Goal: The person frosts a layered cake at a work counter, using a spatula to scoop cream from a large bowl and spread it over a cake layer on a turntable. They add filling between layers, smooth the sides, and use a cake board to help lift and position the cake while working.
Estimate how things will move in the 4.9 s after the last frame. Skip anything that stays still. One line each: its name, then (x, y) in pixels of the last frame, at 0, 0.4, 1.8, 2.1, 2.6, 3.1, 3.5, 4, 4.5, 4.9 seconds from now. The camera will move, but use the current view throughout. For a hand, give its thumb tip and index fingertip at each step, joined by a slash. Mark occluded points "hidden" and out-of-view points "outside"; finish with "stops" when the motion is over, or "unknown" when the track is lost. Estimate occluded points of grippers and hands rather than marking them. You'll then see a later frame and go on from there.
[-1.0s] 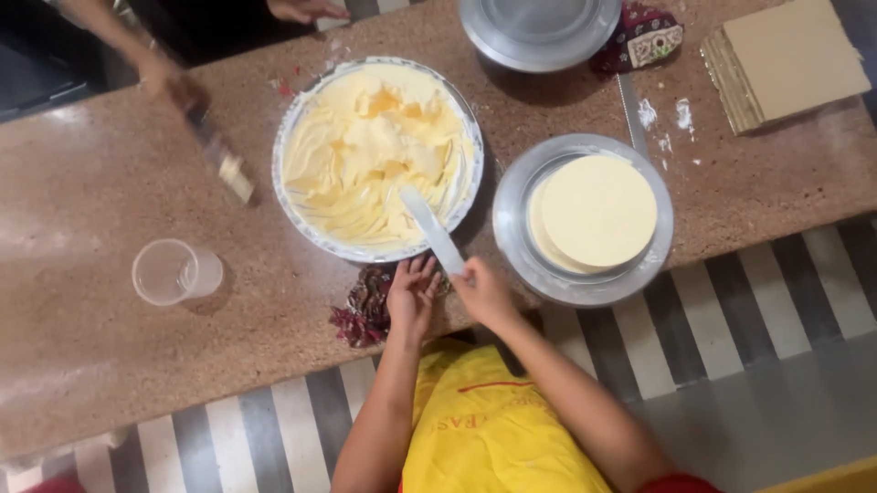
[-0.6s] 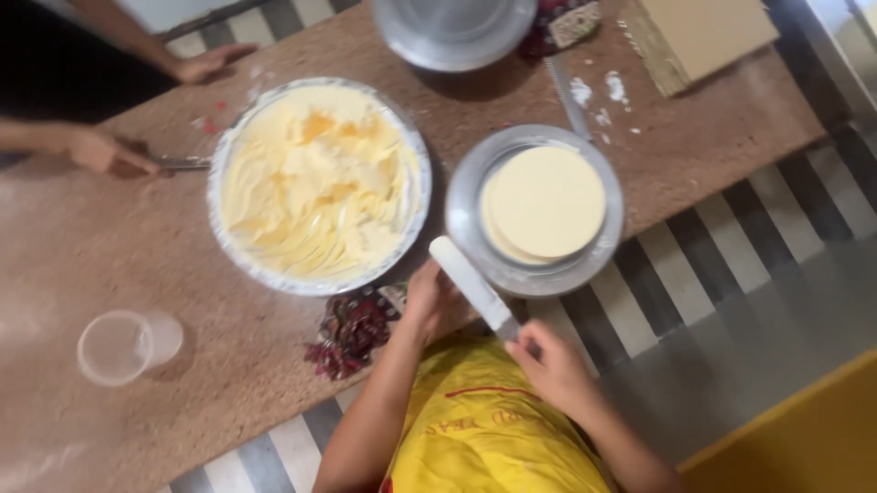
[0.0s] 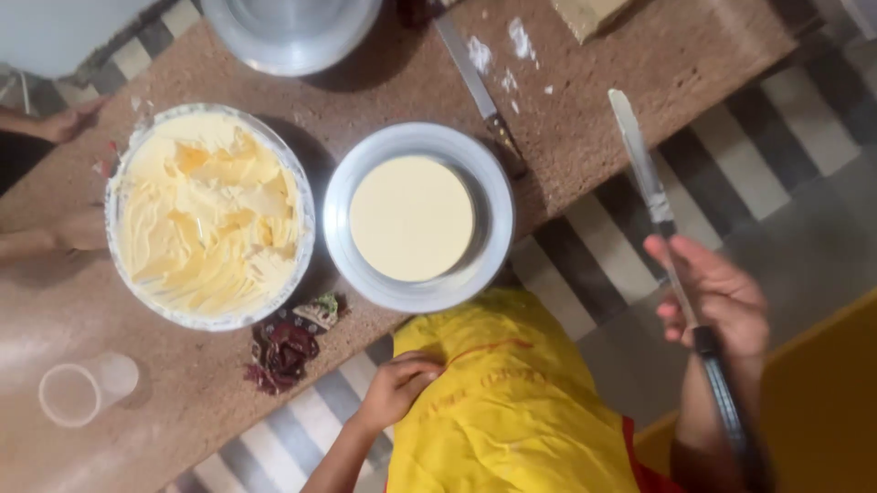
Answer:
black-handled icing spatula: (680, 281) (627, 290) (601, 256) (595, 258) (659, 242) (528, 241) (372, 306) (566, 307) (563, 298) (465, 318)
metal cake turntable: (418, 218) (418, 218) (473, 196) (476, 191) (474, 187) (425, 208) (441, 205) (445, 201) (441, 212) (430, 205)
round cream-frosted layer cake: (412, 218) (412, 218) (472, 204) (475, 198) (474, 189) (428, 203) (447, 196) (449, 196) (441, 206) (428, 199)
left hand: (436, 378)/(441, 373) (578, 351)/(572, 272) (577, 321)/(552, 255) (579, 320)/(555, 253) (448, 297)/(451, 285) (402, 302)/(363, 273) (325, 312)/(309, 280) (359, 204)/(378, 205) (379, 275)/(392, 267) (364, 271)/(368, 247)
right hand: (697, 303)/(665, 242) (608, 308)/(609, 261) (584, 268)/(579, 230) (581, 269)/(575, 235) (640, 285)/(642, 216) (547, 290)/(553, 286) (377, 318)/(385, 312) (570, 324)/(580, 291) (569, 317)/(572, 284) (487, 336)/(473, 311)

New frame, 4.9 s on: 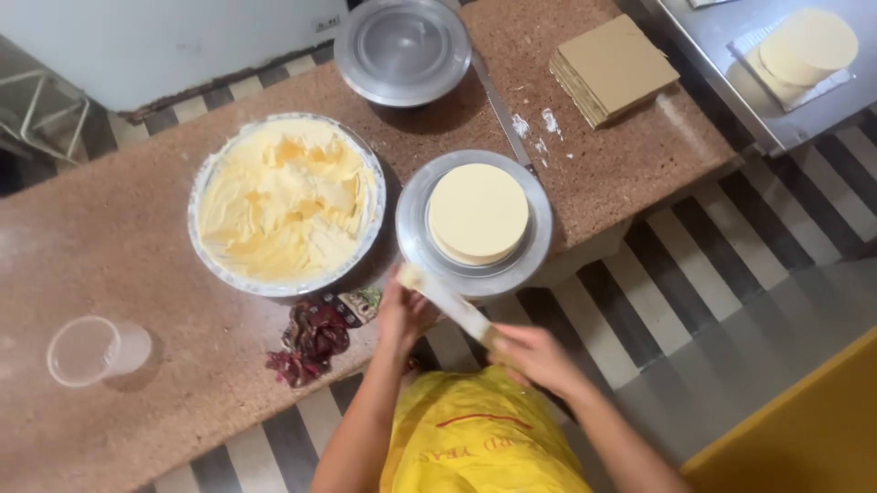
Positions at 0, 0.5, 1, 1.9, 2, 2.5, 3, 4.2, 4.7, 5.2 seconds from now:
black-handled icing spatula: (480, 329) (427, 311) (716, 353) (583, 344) (584, 344) (598, 341) (780, 282) (753, 143) (709, 210) (598, 208)
metal cake turntable: (474, 225) (474, 225) (474, 225) (492, 236) (498, 236) (501, 234) (486, 207) stops
round cream-frosted layer cake: (478, 214) (478, 214) (478, 214) (489, 226) (495, 226) (499, 226) (484, 198) stops
square silver foil cake board: hidden hidden hidden hidden hidden hidden hidden (674, 167) (409, 240) (374, 287)
left hand: (394, 279)/(398, 263) (358, 280)/(360, 263) (459, 375)/(470, 372) (539, 357)/(548, 325) (542, 356)/(549, 323) (531, 357)/(535, 328) (533, 302)/(534, 299) (630, 194)/(622, 185) (454, 287)/(475, 279) (398, 310)/(421, 287)
right hand: (497, 345)/(486, 326) (450, 339)/(438, 313) (729, 374)/(722, 337) (572, 347)/(565, 333) (573, 348)/(566, 334) (581, 350)/(578, 330) (756, 305)/(773, 302) (734, 164)/(739, 153) (721, 222)/(719, 226) (605, 209)/(595, 198)

